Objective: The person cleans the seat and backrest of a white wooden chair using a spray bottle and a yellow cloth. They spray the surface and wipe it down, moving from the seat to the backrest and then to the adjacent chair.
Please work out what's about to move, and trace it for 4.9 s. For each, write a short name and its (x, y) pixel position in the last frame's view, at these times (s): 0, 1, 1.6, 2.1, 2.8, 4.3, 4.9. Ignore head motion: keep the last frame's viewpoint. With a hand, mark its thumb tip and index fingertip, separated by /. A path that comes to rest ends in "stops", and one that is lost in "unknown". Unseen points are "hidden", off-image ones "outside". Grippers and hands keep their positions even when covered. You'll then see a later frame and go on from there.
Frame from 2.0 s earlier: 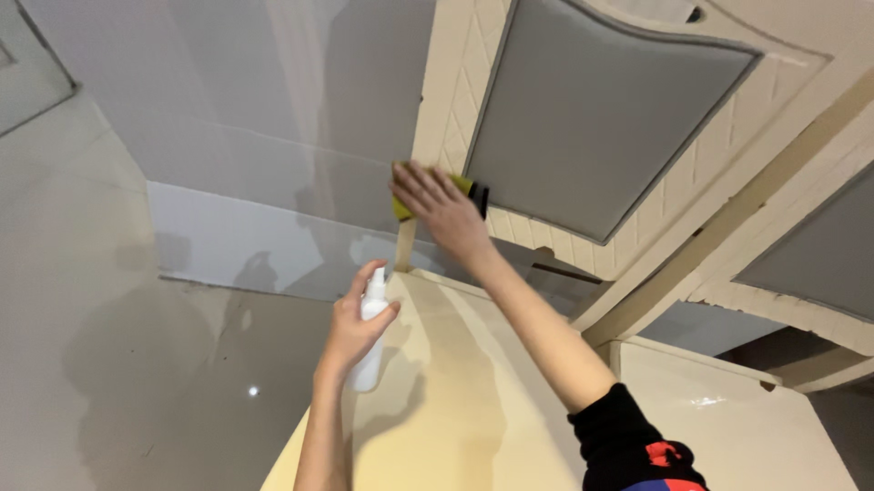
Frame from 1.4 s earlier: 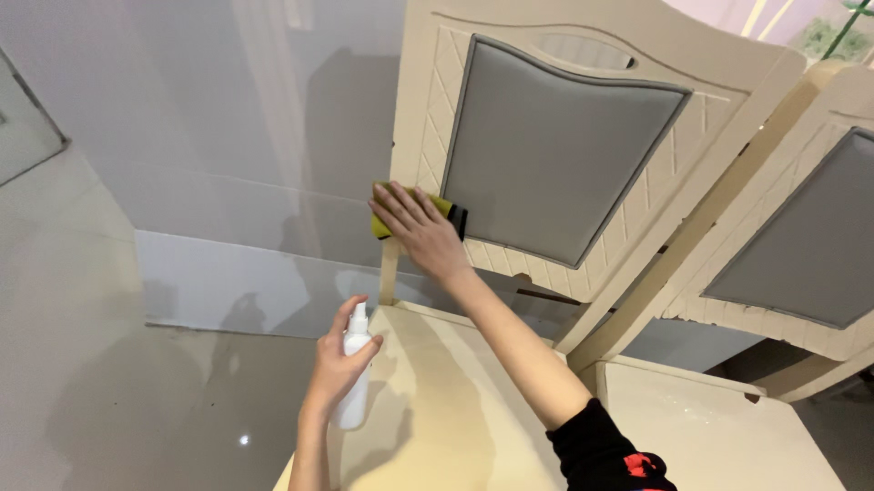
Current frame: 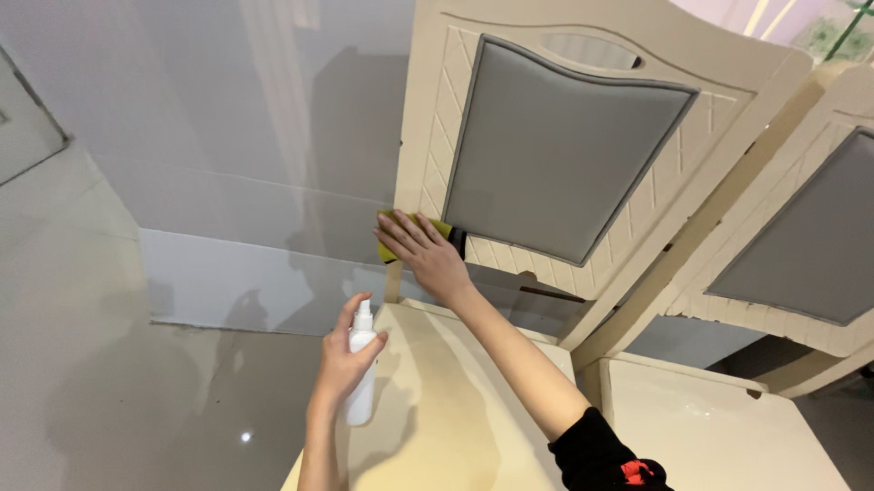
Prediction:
white spray bottle: (361, 366) (359, 385) (354, 407) outside (391, 476) (404, 309) (393, 352)
yellow cloth with black edge: (418, 239) (442, 232) (555, 234) (702, 289) (746, 358) (535, 280) (418, 226)
left hand: (384, 335)/(367, 295) (385, 354)/(366, 311) (388, 371)/(359, 314) (395, 436)/(354, 376) (437, 415)/(405, 350) (420, 278)/(402, 241) (412, 325)/(393, 282)
right hand: (414, 250)/(376, 225) (433, 244)/(401, 217) (531, 251)/(511, 214) (673, 301)/(668, 256) (697, 361)/(717, 320) (517, 301)/(509, 258) (404, 259)/(375, 223)

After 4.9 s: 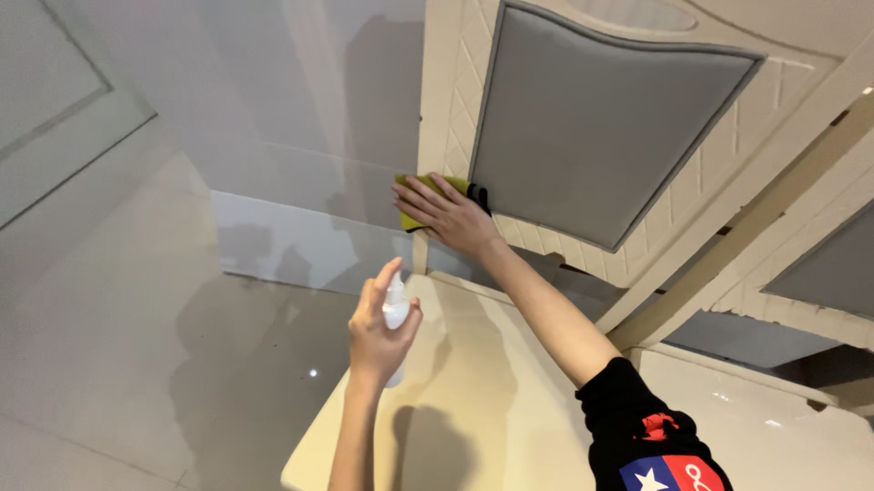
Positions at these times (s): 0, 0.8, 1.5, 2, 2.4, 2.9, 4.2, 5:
white spray bottle: (395, 329) (384, 349) (384, 365) (404, 363) (385, 363) (398, 367) (390, 373) (388, 374)
yellow cloth with black edge: (438, 203) (438, 205) (445, 186) (450, 139) (451, 171) (455, 133) (451, 76) (447, 68)
left hand: (417, 304)/(397, 262) (405, 324)/(390, 279) (407, 339)/(391, 293) (427, 341)/(413, 296) (407, 335)/(388, 291) (420, 340)/(402, 297) (415, 345)/(393, 301) (411, 346)/(391, 302)
right hand: (424, 235)/(394, 199) (423, 229)/(392, 199) (425, 213)/(396, 178) (423, 167)/(394, 129) (430, 194)/(399, 163) (421, 166)/(403, 121) (413, 110)/(392, 54) (406, 104)/(393, 42)

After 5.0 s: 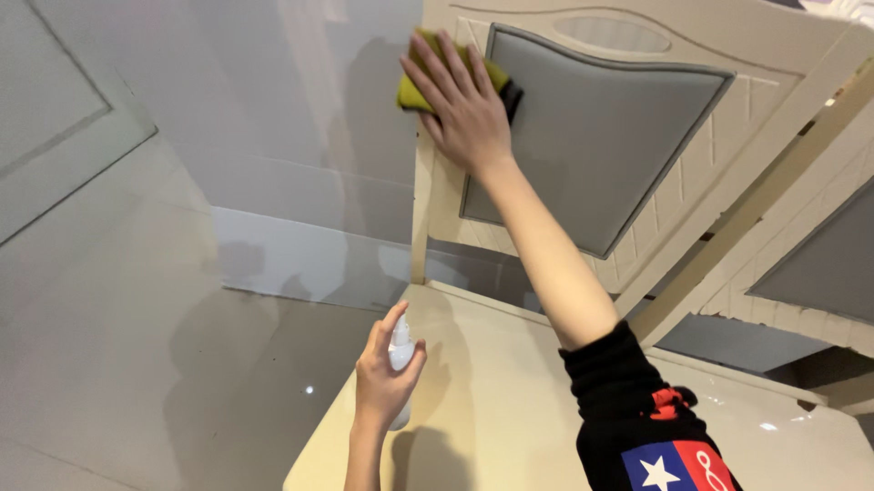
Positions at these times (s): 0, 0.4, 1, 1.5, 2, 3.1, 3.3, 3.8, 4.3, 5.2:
white spray bottle: (400, 371) (398, 372) (394, 372) (393, 370) (390, 369) (397, 357) (396, 356) (390, 354) (391, 357) (401, 363)
yellow cloth with black edge: (455, 79) (457, 92) (452, 42) (470, 46) (484, 3) (536, 1) (550, 50) (554, 4) (598, 55) outside
right hand: (415, 113)/(404, 55) (417, 126)/(410, 71) (417, 73)/(407, 13) (425, 75)/(424, 19) (438, 17)/outside (483, 38)/outside (503, 86)/(507, 9) (505, 46)/outside (548, 89)/(557, 8) (564, 17)/outside

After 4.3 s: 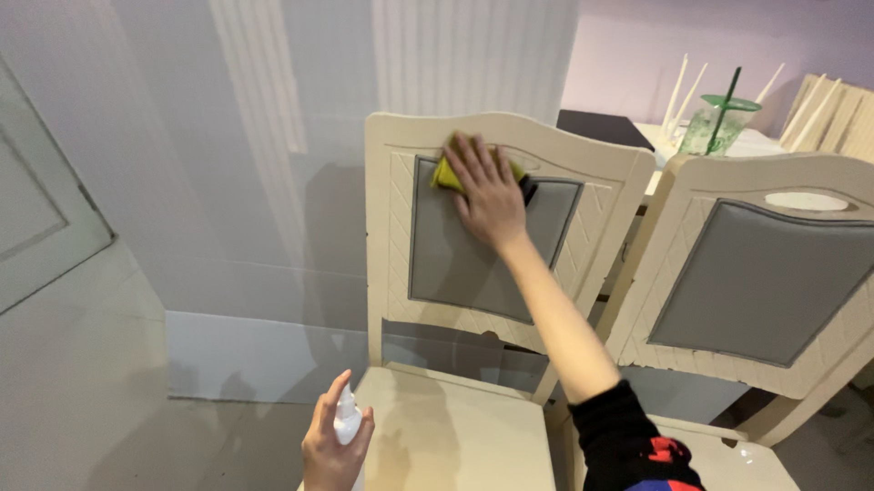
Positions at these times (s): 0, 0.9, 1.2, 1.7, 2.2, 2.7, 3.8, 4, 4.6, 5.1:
white spray bottle: (347, 435) (357, 438) (357, 439) (357, 439) (361, 442) (363, 439) (364, 444) stops
yellow cloth with black edge: (482, 172) (490, 131) (487, 155) (501, 135) (529, 144) (543, 166) (578, 158) (585, 192) (610, 154) (591, 196)
left hand: (368, 411)/(344, 371) (377, 415)/(355, 374) (378, 416)/(355, 375) stops
right hand: (453, 195)/(448, 145) (455, 149)/(457, 96) (455, 177)/(462, 126) (469, 156)/(474, 103) (495, 154)/(505, 104) (509, 184)/(521, 134) (547, 177)/(560, 126) (556, 204)/(570, 159) (586, 163)/(604, 115) (560, 206)/(587, 167)

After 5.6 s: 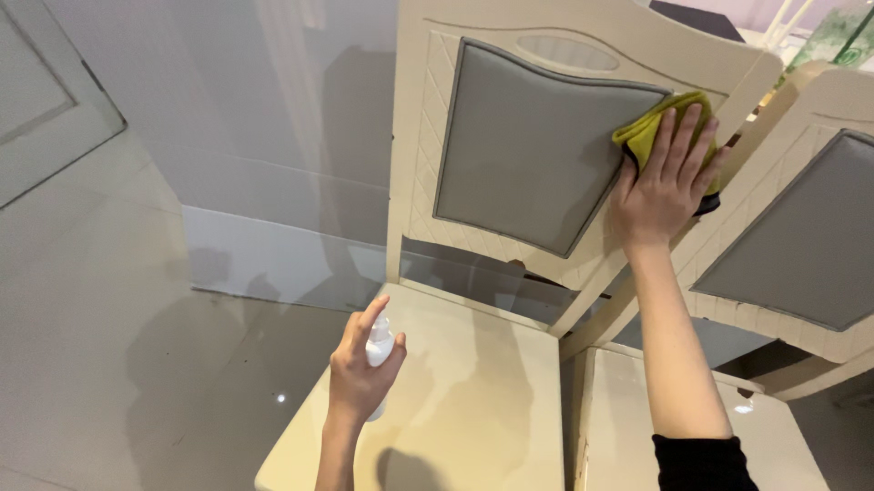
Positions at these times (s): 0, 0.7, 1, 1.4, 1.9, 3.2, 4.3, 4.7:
yellow cloth with black edge: (668, 147) (662, 158) (661, 162) (657, 164) (652, 167) (605, 166) (567, 149) (559, 103)
right hand: (630, 154)/(674, 111) (625, 163)/(667, 122) (622, 168)/(665, 128) (621, 169)/(663, 130) (616, 172)/(657, 134) (570, 183)/(586, 137) (532, 166)/(546, 114) (520, 113)/(542, 56)

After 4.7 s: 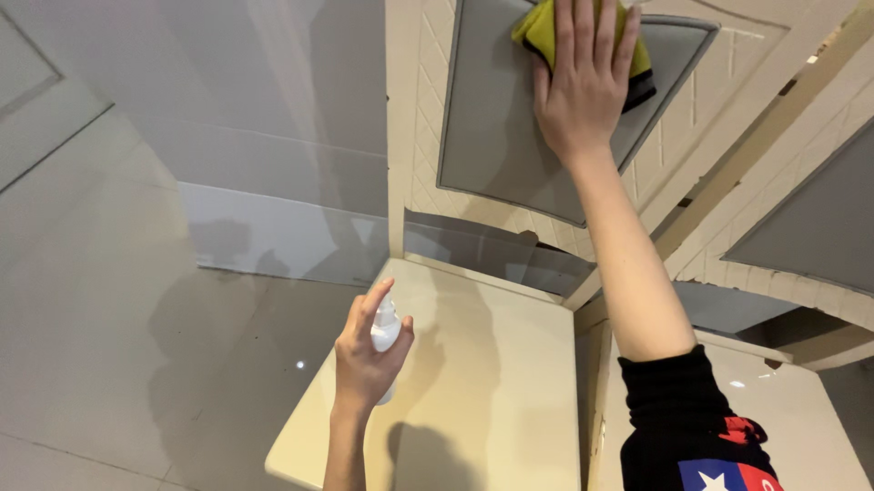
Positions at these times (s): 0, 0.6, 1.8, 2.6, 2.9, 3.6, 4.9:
white spray bottle: (385, 345) (381, 352) (371, 354) (371, 359) (364, 361) (355, 358) (353, 352)
yellow cloth with black edge: (584, 48) (556, 59) (524, 34) (474, 38) (474, 93) (467, 137) (443, 159)
left hand: (410, 322)/(387, 280) (407, 325)/(379, 283) (397, 328)/(375, 283) (396, 333)/(373, 287) (389, 332)/(363, 288) (378, 329)/(349, 286) (377, 322)/(350, 279)
right hand: (538, 62)/outside (517, 82)/(534, 19) (480, 65)/(491, 6) (432, 66)/(439, 4) (428, 120)/(432, 65) (444, 159)/(424, 117) (423, 181)/(400, 142)

